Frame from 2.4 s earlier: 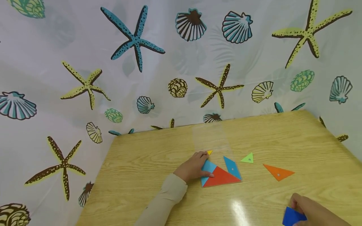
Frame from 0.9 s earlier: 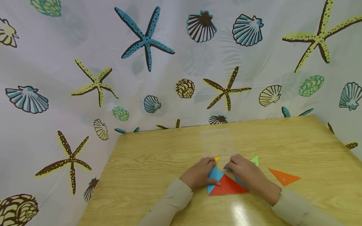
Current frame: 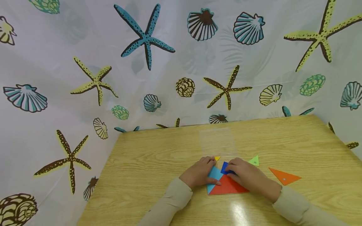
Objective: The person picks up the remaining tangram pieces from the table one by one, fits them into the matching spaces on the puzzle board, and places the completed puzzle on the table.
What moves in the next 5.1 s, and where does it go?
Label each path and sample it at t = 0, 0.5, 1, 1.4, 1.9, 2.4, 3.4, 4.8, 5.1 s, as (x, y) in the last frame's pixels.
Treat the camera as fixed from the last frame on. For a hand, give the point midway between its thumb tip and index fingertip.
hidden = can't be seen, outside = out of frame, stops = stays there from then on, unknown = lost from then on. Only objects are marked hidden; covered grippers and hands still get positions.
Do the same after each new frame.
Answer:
right hand: (226, 171) (226, 169) (222, 165) (220, 165) (220, 165) (220, 164) (247, 162) (251, 160) (252, 162)

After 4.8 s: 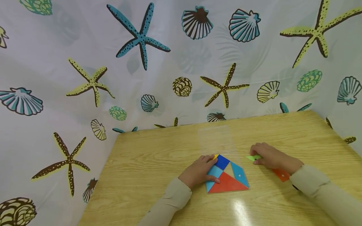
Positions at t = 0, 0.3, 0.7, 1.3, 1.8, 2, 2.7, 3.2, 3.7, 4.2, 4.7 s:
small light green triangle tangram piece: (253, 158) (254, 160) (257, 162) (258, 166) (240, 171) (236, 171) (229, 170) stops
right hand: (250, 158) (251, 160) (255, 161) (254, 164) (243, 168) (238, 169) (230, 169) (229, 170) (230, 172) (237, 167) (265, 168)

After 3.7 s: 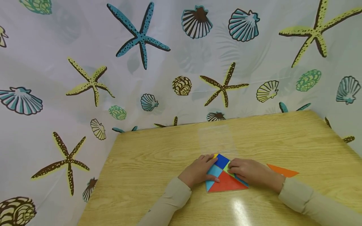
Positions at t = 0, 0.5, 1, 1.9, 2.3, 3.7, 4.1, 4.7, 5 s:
orange triangle tangram piece: (283, 171) (283, 171) (283, 171) (281, 172) (277, 168) (271, 158) (268, 156) (260, 160) (251, 158)
right hand: (229, 171) (237, 166) (264, 167) (274, 171) (269, 170) (264, 158) (265, 151) (256, 155) (248, 151)

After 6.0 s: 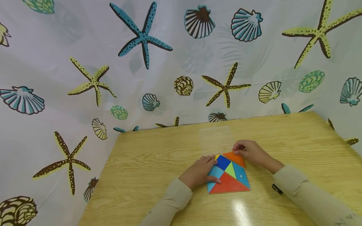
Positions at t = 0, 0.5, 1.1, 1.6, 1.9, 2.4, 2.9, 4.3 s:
right hand: (232, 150) (230, 150) (231, 151) (229, 154) (229, 156) (230, 157) (231, 161) (233, 161)

